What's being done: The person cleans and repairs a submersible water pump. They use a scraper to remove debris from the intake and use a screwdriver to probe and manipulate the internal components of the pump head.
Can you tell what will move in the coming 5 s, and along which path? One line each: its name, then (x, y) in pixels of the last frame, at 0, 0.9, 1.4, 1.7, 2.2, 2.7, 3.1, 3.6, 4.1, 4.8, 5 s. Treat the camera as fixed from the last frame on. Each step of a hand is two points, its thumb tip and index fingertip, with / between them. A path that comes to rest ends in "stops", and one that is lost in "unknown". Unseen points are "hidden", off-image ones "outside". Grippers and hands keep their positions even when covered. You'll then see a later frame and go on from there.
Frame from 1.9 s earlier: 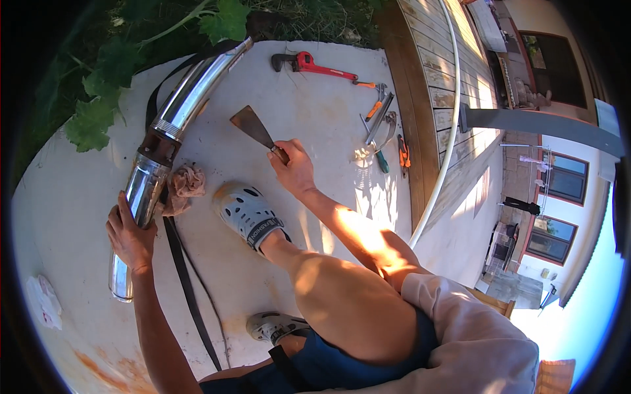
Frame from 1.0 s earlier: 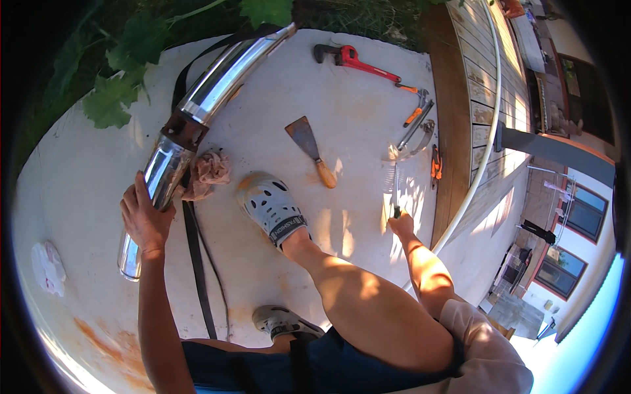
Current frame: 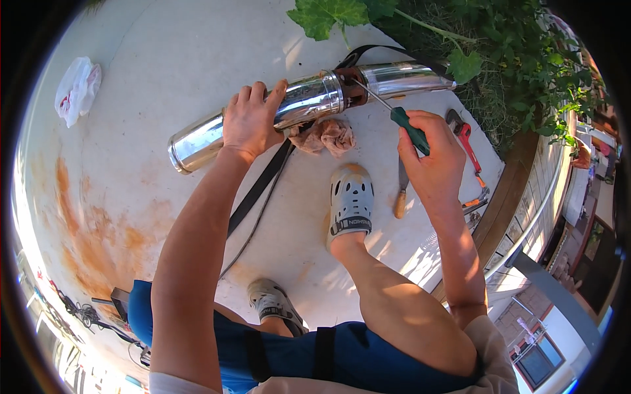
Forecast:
green-handled screwdriver: (392, 110) (406, 83) (393, 84) (312, 134) (352, 104) (368, 108) (329, 129) (319, 131) (374, 130) (429, 118) (442, 121)
left hand: (274, 127)/(286, 83) (275, 127)/(285, 83) (275, 126)/(286, 83) (280, 128)/(286, 84) (280, 123)/(289, 85) (277, 120)/(287, 85) (280, 124)/(290, 94) (285, 127)/(297, 99) (278, 125)/(291, 95) (259, 119)/(284, 72) (260, 117)/(284, 72)
right hand: (404, 131)/(413, 121) (399, 83)/(409, 74) (409, 95)/(420, 87) (338, 139)/(338, 128) (381, 134)/(379, 127) (396, 135)/(394, 127) (354, 163)/(347, 154) (345, 156)/(338, 146) (391, 160)/(399, 152) (395, 147)/(404, 138) (382, 148)/(393, 138)

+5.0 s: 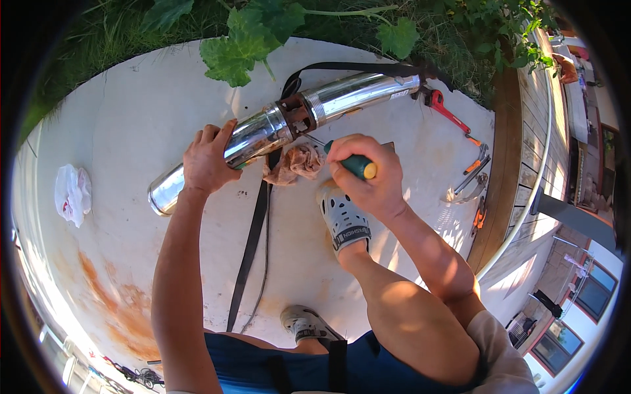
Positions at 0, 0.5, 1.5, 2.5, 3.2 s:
stainless steel submersible pump: (293, 116) (293, 116) (299, 115) (298, 124) (269, 142)
green-handled screwdriver: (329, 148) (339, 167) (349, 176) (453, 89) (521, 74)
left hand: (232, 170)/(235, 121) (233, 170)/(235, 121) (236, 169)/(237, 118) (241, 172)/(242, 123) (220, 194)/(201, 156)
right hand: (335, 166)/(340, 154) (346, 195)/(349, 185) (360, 196)/(359, 173) (443, 81)/(441, 80) (515, 68)/(497, 46)

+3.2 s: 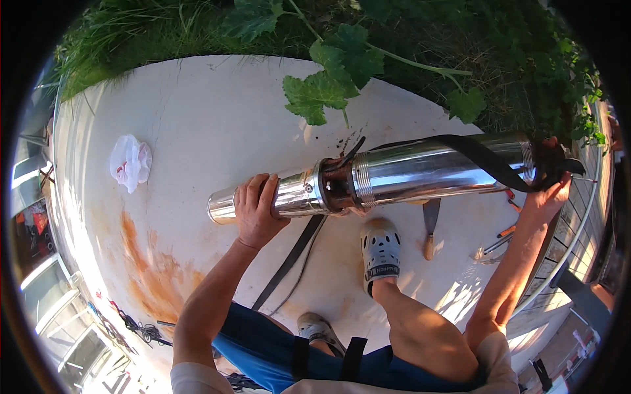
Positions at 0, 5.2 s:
stainless steel submersible pump: (340, 185) (140, 232)
left hand: (283, 208)/(277, 175) (143, 246)/(127, 226)

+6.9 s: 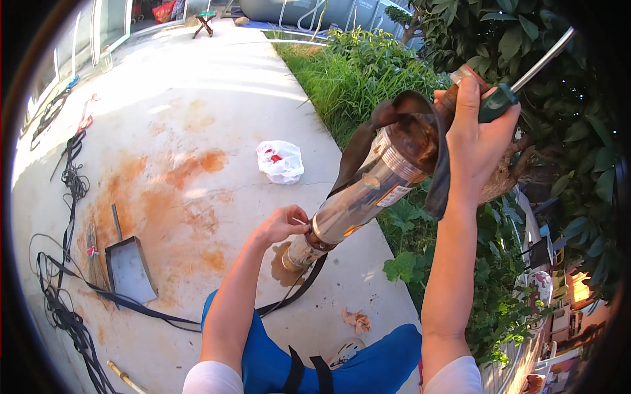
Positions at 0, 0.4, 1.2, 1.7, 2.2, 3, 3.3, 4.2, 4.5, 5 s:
stainless steel submersible pump: (330, 225) (361, 169) (371, 129) (346, 137) (357, 147) (346, 146) (337, 148) (335, 150) (342, 142) (329, 144)
green-handled screwdriver: (513, 91) (511, 114) (483, 122) (550, 245) (576, 138) (479, 72) (479, 83) (484, 71) (480, 86) (471, 53)
left hand: (308, 228)/(306, 221) (299, 234)/(298, 218) (418, 161)/(412, 109) (386, 171)/(386, 129) (428, 159)/(432, 134) (433, 156)/(437, 127) (444, 161)/(441, 119) (438, 153)/(444, 124) (432, 150)/(439, 119) (435, 148)/(437, 114)
right hand: (472, 77)/(477, 85) (459, 95)/(475, 109) (460, 147)/(468, 149) (581, 295)/(560, 271) (610, 163)/(582, 134) (486, 66)/(492, 73) (510, 59)/(530, 85) (525, 48)/(536, 86) (513, 53)/(533, 87) (480, 21)/(510, 51)

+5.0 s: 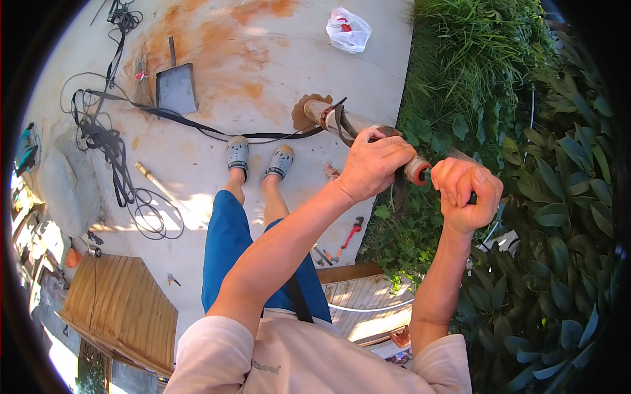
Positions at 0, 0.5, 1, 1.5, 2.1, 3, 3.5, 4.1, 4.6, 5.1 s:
green-handled screwdriver: (430, 176) (444, 187) (430, 178) (433, 192) (441, 185) (430, 177) (433, 178) (436, 182) (452, 191) (437, 175)
right hand: (476, 174)/(465, 202) (500, 196)/(480, 222) (469, 202)/(454, 214) (456, 239)/(444, 237) (500, 210)/(475, 227) (468, 203)/(450, 214) (481, 191)/(464, 211) (487, 206)/(467, 220) (510, 216)/(489, 235) (484, 163)/(464, 193)

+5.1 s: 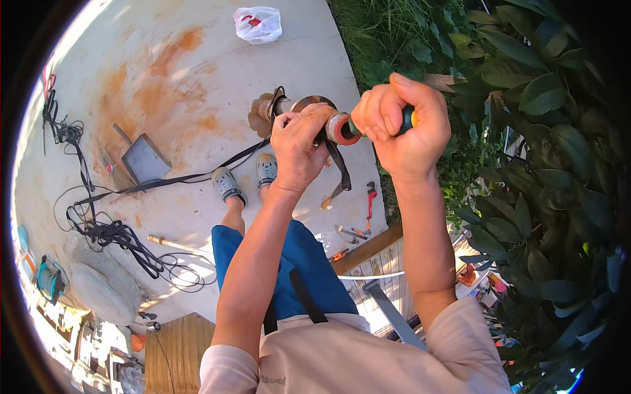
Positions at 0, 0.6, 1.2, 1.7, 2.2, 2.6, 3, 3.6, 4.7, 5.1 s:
green-handled screwdriver: (355, 126) (365, 138) (350, 141) (381, 128) (397, 149) (450, 201) (377, 193) hidden hidden hidden
left hand: (328, 133)/(334, 114) (333, 133)/(339, 115) (324, 144)/(304, 103) (323, 144)/(303, 102) (324, 144)/(300, 105) (325, 146)/(305, 104) (287, 133)/(288, 116) (166, 274)/(159, 266) (138, 279)/(129, 264) (137, 269)/(129, 253)
right hand: (407, 79)/(403, 128) (442, 152)/(419, 174) (404, 163)/(391, 186) (455, 128)/(438, 150) (503, 156)/(481, 186) (512, 167)/(506, 185) (362, 185)/(369, 191) (344, 296)/(345, 291) (297, 303)/(298, 298) (276, 308)/(276, 304)

